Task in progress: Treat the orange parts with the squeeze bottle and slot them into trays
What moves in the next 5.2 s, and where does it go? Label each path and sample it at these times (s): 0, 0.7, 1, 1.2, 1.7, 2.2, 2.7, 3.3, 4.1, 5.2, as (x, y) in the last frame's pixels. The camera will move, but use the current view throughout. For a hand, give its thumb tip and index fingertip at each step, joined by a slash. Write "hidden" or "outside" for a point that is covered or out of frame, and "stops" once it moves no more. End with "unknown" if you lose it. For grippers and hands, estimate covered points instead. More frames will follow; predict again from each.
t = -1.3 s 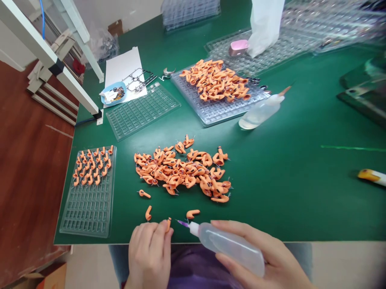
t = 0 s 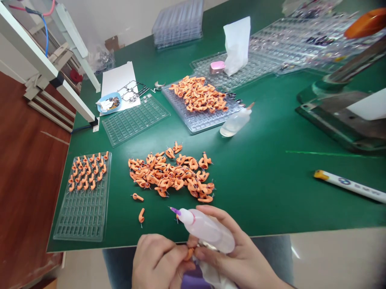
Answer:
squeeze bottle with purple needle tip: (207, 230) (212, 245) (207, 235) (224, 218) (226, 203) (213, 234) (219, 232) (223, 230) (240, 217) (210, 226)
crumpled white wiping cloth: (214, 273) (211, 275) (216, 280) (216, 262) (217, 241) (211, 272) (214, 253) (216, 241) (223, 241) (212, 255)
curved orange plastic part: (189, 254) (190, 258) (186, 253) (188, 251) (190, 254) (184, 252) (112, 203) (103, 187) stops
curved orange plastic part: (142, 215) (142, 215) (142, 215) (142, 215) (142, 215) (142, 215) (142, 215) (142, 215) (142, 215) (151, 227)
left hand: (183, 258)/(188, 252) (182, 255)/(188, 255) (177, 254)/(183, 250) (178, 250)/(187, 247) (177, 250)/(185, 252) (178, 251)/(184, 248) (113, 205)/(116, 209) (101, 190)/(106, 188) (160, 230)/(165, 227) (148, 226)/(152, 229)
right hand: (198, 246)/(196, 212) (200, 253)/(200, 225) (199, 243)/(196, 217) (206, 225)/(215, 202) (209, 205)/(218, 187) (200, 242)/(202, 216) unknown

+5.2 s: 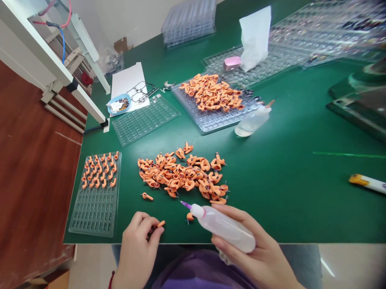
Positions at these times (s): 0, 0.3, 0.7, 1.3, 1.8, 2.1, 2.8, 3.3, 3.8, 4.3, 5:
squeeze bottle with purple needle tip: (223, 227) (215, 237) (212, 240) (211, 238) (220, 237) (213, 217) (213, 227) (209, 220) (226, 202) (239, 203) (212, 233)
crumpled white wiping cloth: (225, 257) hidden hidden hidden (226, 267) (217, 255) (223, 273) (206, 254) (217, 237) (228, 238) hidden
curved orange plastic part: (160, 225) (163, 218) (165, 218) (166, 218) (164, 217) (190, 240) (201, 255) (217, 275) (214, 265) (212, 264) hidden
left hand: (158, 224)/(162, 228) (159, 226)/(163, 218) (160, 226)/(165, 218) (160, 226)/(164, 218) (160, 225)/(165, 218) (183, 243)/(190, 240) (197, 257)/(203, 255) (216, 275)/(221, 272) (211, 266)/(214, 262) (204, 263)/(212, 264) (208, 266)/(219, 272)
right hand: (210, 232)/(211, 210) (202, 241)/(203, 222) (205, 241)/(202, 225) (205, 240)/(202, 225) (207, 240)/(206, 218) (203, 235)/(207, 206) (207, 238)/(210, 209) (199, 230)/(206, 208) (214, 209)/(224, 192) (223, 207)/(237, 188) (200, 237)/(208, 219)

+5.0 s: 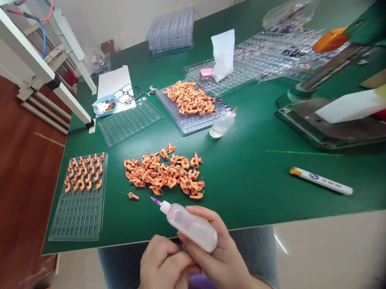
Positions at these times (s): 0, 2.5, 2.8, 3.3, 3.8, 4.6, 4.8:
squeeze bottle with purple needle tip: (191, 226) (214, 206) (209, 209) (191, 232) (192, 232) (194, 230) (197, 212)
crumpled white wiping cloth: hidden (214, 233) (212, 239) hidden hidden hidden (198, 241)
curved orange plastic part: (133, 196) (132, 202) (138, 206) (149, 217) (149, 217) (149, 216) (158, 223)
left hand: (187, 258)/(197, 262) (130, 200)/(135, 198) (137, 207)/(140, 207) (145, 227)/(150, 218) (146, 227)/(150, 218) (146, 225)/(150, 218) (153, 229)/(159, 224)
right hand: (180, 232)/(186, 213) (208, 202)/(206, 195) (200, 213)/(199, 200) (185, 233)/(182, 219) (187, 232)/(183, 219) (188, 231)/(185, 218) (186, 221)/(187, 202)

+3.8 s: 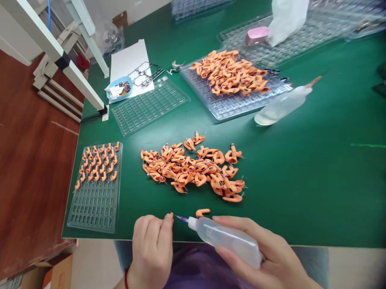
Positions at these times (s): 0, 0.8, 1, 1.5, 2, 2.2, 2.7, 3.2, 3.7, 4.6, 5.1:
squeeze bottle with purple needle tip: (227, 240) (229, 238) (235, 217) (224, 222) (217, 224) (214, 222) (215, 225) (275, 222) (272, 202) (257, 202) (242, 212)
crumpled white wiping cloth: hidden hidden (236, 253) (234, 271) (233, 281) (231, 280) (235, 288) (250, 257) (254, 236) (247, 235) (231, 253)
curved orange plastic part: (171, 216) (170, 215) (183, 226) (221, 260) (218, 260) (216, 256) (221, 261) (226, 259) (222, 263) (207, 251) (217, 254)
left hand: (165, 224)/(170, 216) (165, 222)/(170, 216) (175, 229)/(182, 225) (206, 258)/(216, 258) (205, 255)/(217, 259) (204, 251)/(216, 255) (205, 256)/(219, 261) (209, 258)/(221, 255) (203, 254)/(214, 257) (198, 254)/(204, 253) (206, 261)/(212, 254)
right hand: (218, 238)/(214, 223) (219, 237)/(217, 222) (221, 228)/(220, 203) (217, 235)/(214, 204) (213, 234)/(208, 208) (213, 233)/(206, 205) (216, 240)/(205, 209) (240, 226)/(267, 201) (247, 206)/(278, 185) (234, 205)/(253, 188) (219, 220)/(239, 196)

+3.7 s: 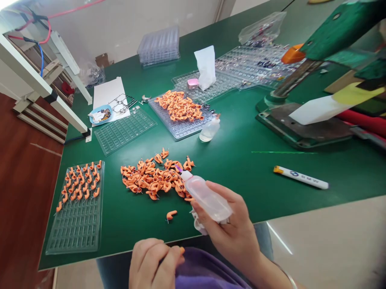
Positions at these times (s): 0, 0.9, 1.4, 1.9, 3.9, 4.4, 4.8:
squeeze bottle with purple needle tip: (207, 197) (204, 200) (192, 208) (184, 197) hidden (223, 202) (219, 211)
crumpled white wiping cloth: (200, 224) (201, 227) (187, 241) (188, 229) hidden (224, 230) (223, 236)
curved orange plastic part: (182, 250) (172, 244) (180, 246) (191, 262) (68, 206) stops
curved orange plastic part: (171, 214) (171, 214) (171, 214) (171, 214) (171, 214) (167, 217) (165, 220)
left hand: (171, 249)/(178, 249) (167, 249)/(171, 247) (173, 254)/(178, 248) (181, 261)/(185, 260) (85, 215)/(86, 215) (174, 219)/(173, 219) (160, 223)/(165, 221)
right hand: (197, 204)/(206, 185) (192, 206)/(201, 191) (180, 218)/(188, 196) (177, 204)/(178, 186) unknown

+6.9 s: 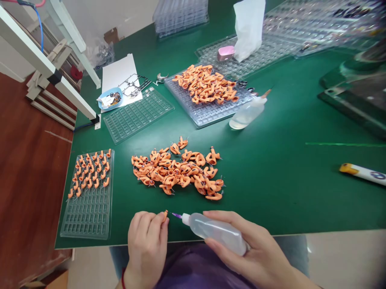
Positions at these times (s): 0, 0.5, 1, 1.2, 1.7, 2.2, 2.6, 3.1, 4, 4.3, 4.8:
squeeze bottle with purple needle tip: (215, 233) (225, 229) (218, 223) (222, 225) (223, 229) (229, 232) (230, 236) (229, 239) (226, 240) (227, 240) (229, 244)
crumpled white wiping cloth: hidden (241, 265) (223, 263) (226, 266) (228, 274) (229, 276) (229, 278) (228, 280) (223, 280) (224, 280) (225, 283)
curved orange plastic part: (165, 214) (165, 216) (195, 245) (198, 247) (200, 250) (205, 254) stops
left hand: (162, 218)/(166, 216) (163, 220)/(168, 219) (193, 245)/(197, 245) (194, 249)/(200, 248) (198, 255)/(200, 250) (201, 261)/(203, 252) (199, 260)/(202, 253) stops
right hand: (209, 233)/(205, 220) (214, 228)/(211, 208) (211, 234)/(207, 204) (214, 240)/(210, 206) (215, 247)/(210, 208) (219, 251)/(215, 212) (222, 253)/(217, 215) (222, 254)/(218, 218) (216, 252)/(214, 220) (218, 254)/(215, 220) (219, 255)/(215, 224)

